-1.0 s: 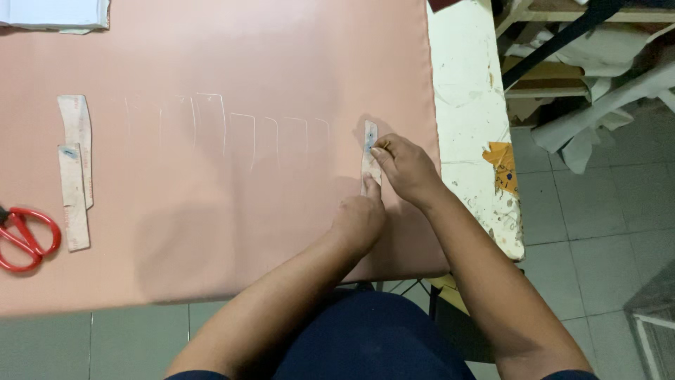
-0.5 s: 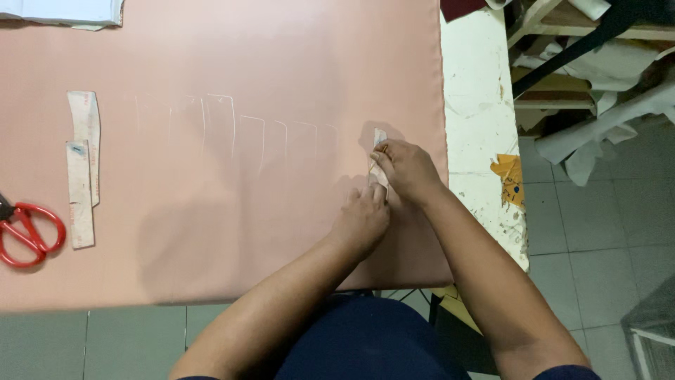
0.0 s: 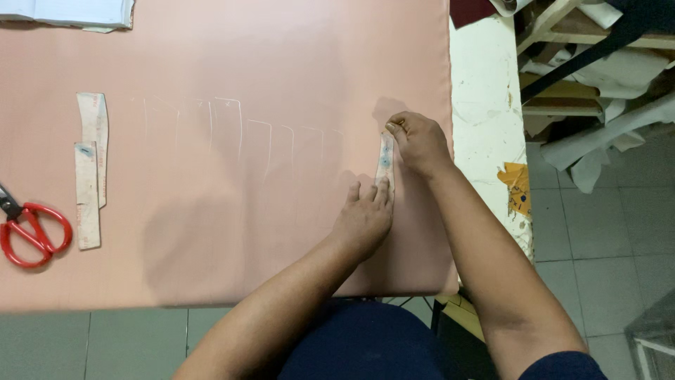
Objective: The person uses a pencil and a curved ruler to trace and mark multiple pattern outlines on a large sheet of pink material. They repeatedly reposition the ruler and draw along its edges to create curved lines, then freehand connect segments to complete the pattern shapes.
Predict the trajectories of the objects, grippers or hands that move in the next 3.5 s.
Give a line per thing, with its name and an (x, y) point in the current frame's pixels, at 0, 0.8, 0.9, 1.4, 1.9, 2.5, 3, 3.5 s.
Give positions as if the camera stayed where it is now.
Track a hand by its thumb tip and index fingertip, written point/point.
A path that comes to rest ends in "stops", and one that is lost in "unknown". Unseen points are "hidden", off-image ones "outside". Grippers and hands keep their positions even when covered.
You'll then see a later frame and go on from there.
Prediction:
small marking chalk: (390, 125) (395, 230) (394, 230) (378, 223) (412, 175) (400, 149) (394, 158) hidden
left hand: (377, 218)/(386, 188) (367, 213)/(381, 188) (368, 212)/(381, 187) (368, 197)/(382, 191) (375, 214)/(381, 188) (376, 213)/(381, 187) (374, 215)/(379, 187) (375, 221)/(379, 174)
right hand: (385, 122)/(386, 120) (401, 231)/(402, 227) (400, 233)/(402, 229) (380, 227)/(380, 223) (408, 179)/(409, 175) (397, 146)/(395, 143) (395, 160)/(394, 157) (388, 173)/(385, 175)

